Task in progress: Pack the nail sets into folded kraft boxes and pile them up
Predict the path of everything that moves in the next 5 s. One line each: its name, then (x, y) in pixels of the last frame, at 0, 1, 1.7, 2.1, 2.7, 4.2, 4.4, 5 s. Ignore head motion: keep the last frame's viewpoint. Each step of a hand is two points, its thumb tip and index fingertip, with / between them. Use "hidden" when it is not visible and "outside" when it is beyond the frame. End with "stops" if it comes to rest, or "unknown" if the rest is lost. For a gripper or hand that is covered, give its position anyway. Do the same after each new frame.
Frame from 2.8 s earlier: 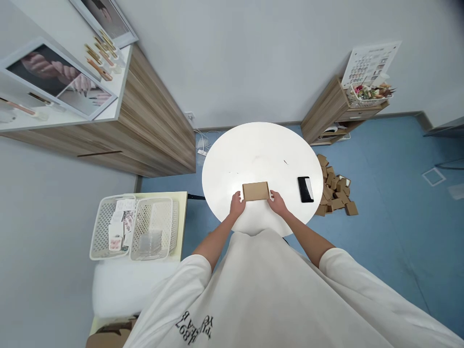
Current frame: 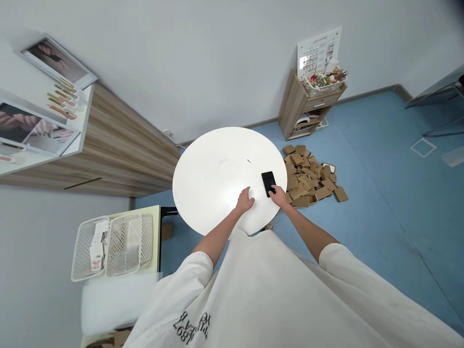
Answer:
clear plastic hinged case: hidden hidden hidden hidden (118, 258) (196, 209) (215, 205) (227, 204)
left hand: (253, 200)/(251, 188) (202, 222)/(198, 211) (139, 256)/(137, 245) (110, 270)/(107, 258) (113, 268)/(111, 256) (193, 214)/(191, 202) (211, 211)/(211, 201) (222, 216)/(223, 209)
right hand: (269, 192)/(270, 186) (215, 209)/(214, 203) (156, 239)/(155, 235) (121, 255)/(118, 255) (122, 255)/(124, 252) (200, 206)/(198, 204) (221, 204)/(218, 202) (237, 210)/(233, 207)

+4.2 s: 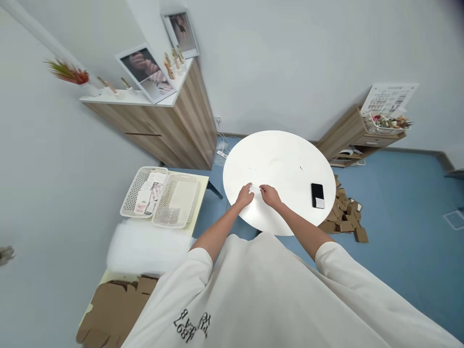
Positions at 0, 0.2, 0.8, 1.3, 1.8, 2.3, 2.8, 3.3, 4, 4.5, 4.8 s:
clear plastic hinged case: (255, 190) (268, 195) (274, 200) (273, 200) stops
left hand: (252, 194)/(251, 183) (266, 199)/(266, 190) (271, 207)/(272, 202) (275, 212)/(275, 206) (273, 208)/(273, 200) (269, 209)/(269, 202) (270, 202)/(270, 196) (269, 195)/(269, 195) (269, 195)/(269, 195) (268, 204)/(265, 194) (267, 207)/(264, 198)
right hand: (262, 190)/(258, 188) (277, 195)/(273, 193) (286, 207)/(281, 203) (283, 202)/(278, 197) (281, 209)/(277, 202) (280, 212)/(277, 203) (281, 202)/(278, 200) (280, 196)/(276, 198) (280, 201)/(277, 202) (282, 196)/(279, 191) (281, 206)/(278, 202)

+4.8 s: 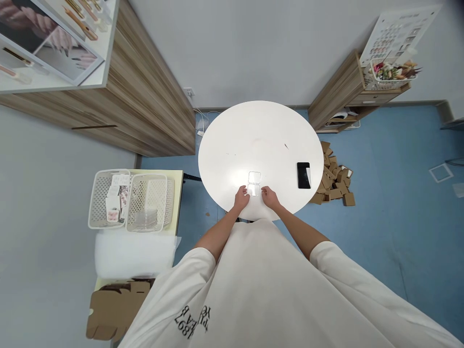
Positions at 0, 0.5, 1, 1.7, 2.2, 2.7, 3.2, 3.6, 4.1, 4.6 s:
press-on nail set card: hidden hidden hidden hidden hidden hidden hidden hidden (77, 202) (111, 191)
left hand: (248, 196)/(246, 187) (250, 195)/(249, 185) (228, 194)/(228, 189) (152, 215)/(153, 208) (115, 211)/(117, 205) (115, 197)/(111, 191) (115, 194)/(113, 191) (115, 194)/(112, 192) (104, 196)/(92, 191) (140, 188)/(131, 174)
right hand: (264, 193)/(261, 189) (261, 194)/(259, 187) (261, 191)/(257, 186) (177, 205)/(173, 204) (134, 209)/(133, 209) (125, 199)/(123, 200) (118, 199)/(116, 200) (119, 198)/(117, 200) (118, 200)/(116, 199) (139, 184)/(142, 182)

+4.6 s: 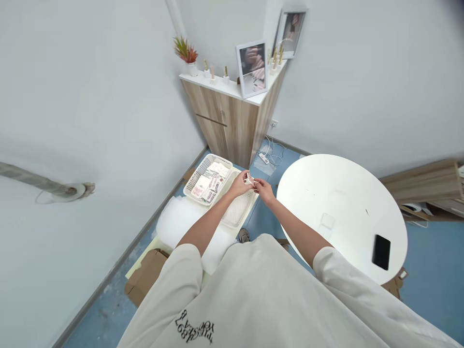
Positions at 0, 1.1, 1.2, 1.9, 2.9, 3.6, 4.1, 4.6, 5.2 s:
clear plastic hinged case: (326, 226) (326, 226) (326, 226) (326, 226) (328, 226) (327, 227) (325, 227) (324, 225) (300, 211)
press-on nail set card: (249, 180) (350, 234) (351, 238) (337, 234) (342, 231) (342, 231) (335, 229) (330, 226) (301, 211)
left hand: (253, 185)/(250, 171) (328, 233)/(328, 219) (326, 237)/(323, 223) (327, 238)/(320, 225) (330, 223)/(326, 212) (323, 231)/(324, 223) (316, 239)/(325, 233) (312, 239)/(323, 233) (290, 225)/(299, 217)
right hand: (255, 183)/(254, 181) (344, 237)/(344, 237) (345, 240)/(344, 240) (337, 241)/(334, 239) (349, 223)/(342, 221) (344, 234)/(338, 229) (334, 248)/(330, 234) (332, 247)/(327, 233) (305, 230)/(302, 217)

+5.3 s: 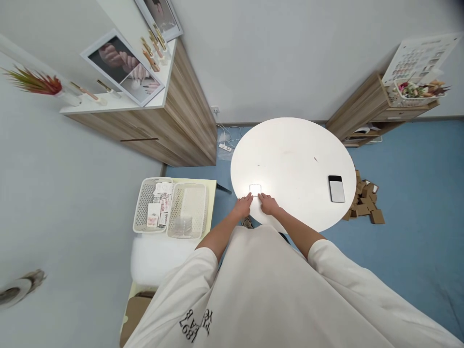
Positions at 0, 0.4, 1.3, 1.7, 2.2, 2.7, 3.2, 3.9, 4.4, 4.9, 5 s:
bubble wrap sheet: (165, 259) (165, 259) (165, 259) (165, 259) (165, 259) (165, 259) (168, 260) (166, 261) (158, 273) (163, 276) (164, 277)
left hand: (247, 209)/(254, 196) (246, 212)/(256, 199) (254, 254)/(253, 239) (232, 273)/(232, 258) (194, 281)/(193, 269) (190, 280)/(191, 265) (193, 277)/(193, 271) (189, 275)/(191, 271) (178, 289)/(183, 284) (201, 294)/(207, 286) (205, 292)/(211, 284)
right hand: (262, 206)/(258, 194) (263, 210)/(260, 195) (273, 244)/(268, 234) (253, 263)/(246, 254) (215, 277)/(211, 268) (208, 277)/(205, 269) (207, 278)/(205, 270) (210, 279)/(208, 271) (192, 271)/(196, 262) (202, 265)/(198, 251) (206, 264)/(200, 255)

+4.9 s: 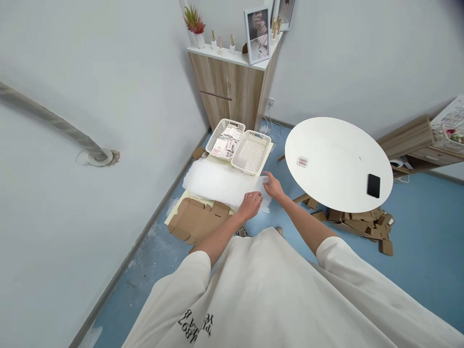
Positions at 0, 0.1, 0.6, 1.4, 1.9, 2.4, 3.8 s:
bubble wrap sheet: (227, 185) (228, 185) (273, 185) (310, 178) (308, 175) (314, 173) (314, 172)
left hand: (260, 203)/(263, 201) (265, 201)/(268, 200) (299, 188)/(300, 180) (316, 187)/(317, 183) (322, 179)/(325, 173) (321, 172)/(323, 171) (306, 163)/(310, 160)
right hand: (266, 183)/(264, 174) (271, 182)/(266, 176) (321, 168)/(318, 162) (354, 165)/(355, 158) (337, 181)/(333, 177) (332, 180)/(328, 176) (337, 182)/(333, 177)

